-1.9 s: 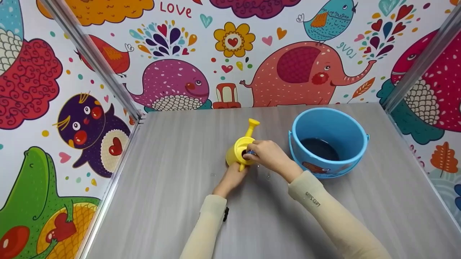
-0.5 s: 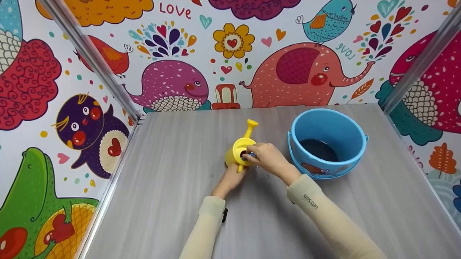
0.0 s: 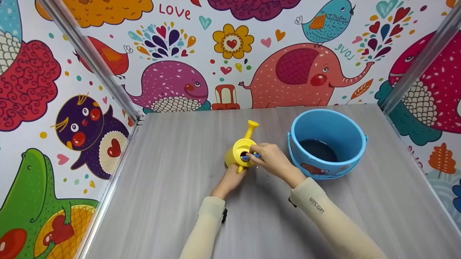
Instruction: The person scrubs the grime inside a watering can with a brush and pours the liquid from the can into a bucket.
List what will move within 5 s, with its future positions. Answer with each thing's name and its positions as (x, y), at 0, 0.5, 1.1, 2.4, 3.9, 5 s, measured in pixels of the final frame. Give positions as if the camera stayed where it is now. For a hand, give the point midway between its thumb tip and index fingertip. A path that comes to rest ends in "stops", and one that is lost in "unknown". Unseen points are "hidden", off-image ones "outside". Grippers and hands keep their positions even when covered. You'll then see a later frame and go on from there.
right hand: (249, 159) (250, 155) (248, 159) (254, 152) (257, 153) (250, 164)

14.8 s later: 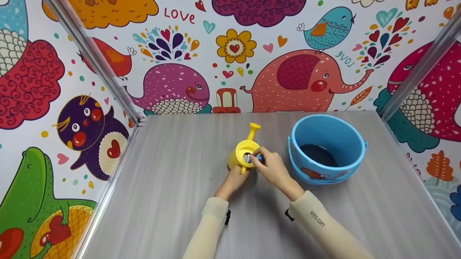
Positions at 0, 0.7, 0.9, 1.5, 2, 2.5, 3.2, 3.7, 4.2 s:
blue-handled scrub brush: (254, 158) (254, 156) (254, 157) (254, 157) (253, 157) (253, 154) (252, 151) (252, 148) (256, 135)
right hand: (251, 160) (254, 157) (253, 159) (256, 159) (255, 159) (256, 156) (253, 150) (253, 147) (261, 131)

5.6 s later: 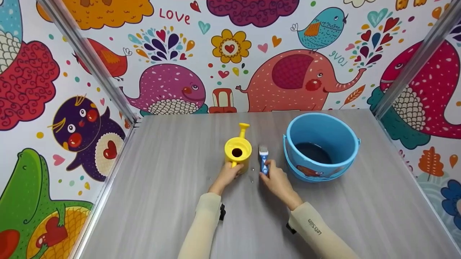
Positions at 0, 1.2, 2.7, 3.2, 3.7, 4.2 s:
yellow watering can: (238, 151) (238, 152) (238, 151) (245, 144) (259, 121) (276, 111)
blue-handled scrub brush: (264, 162) (266, 167) (284, 174) stops
left hand: (240, 172) (240, 171) (240, 172) (246, 164) (260, 144) (277, 135)
right hand: (262, 171) (263, 167) (351, 146) (351, 148) stops

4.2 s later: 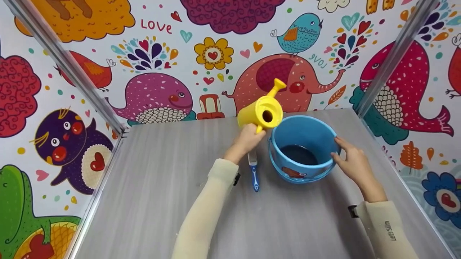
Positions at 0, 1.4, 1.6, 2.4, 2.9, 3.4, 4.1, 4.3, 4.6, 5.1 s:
yellow watering can: (260, 114) (286, 117) (287, 117) (290, 115) (291, 111) (293, 108) (294, 112) (293, 114) (291, 115) (287, 116)
left hand: (262, 138) (283, 143) (282, 143) (285, 140) (285, 135) (286, 133) (288, 138) stops

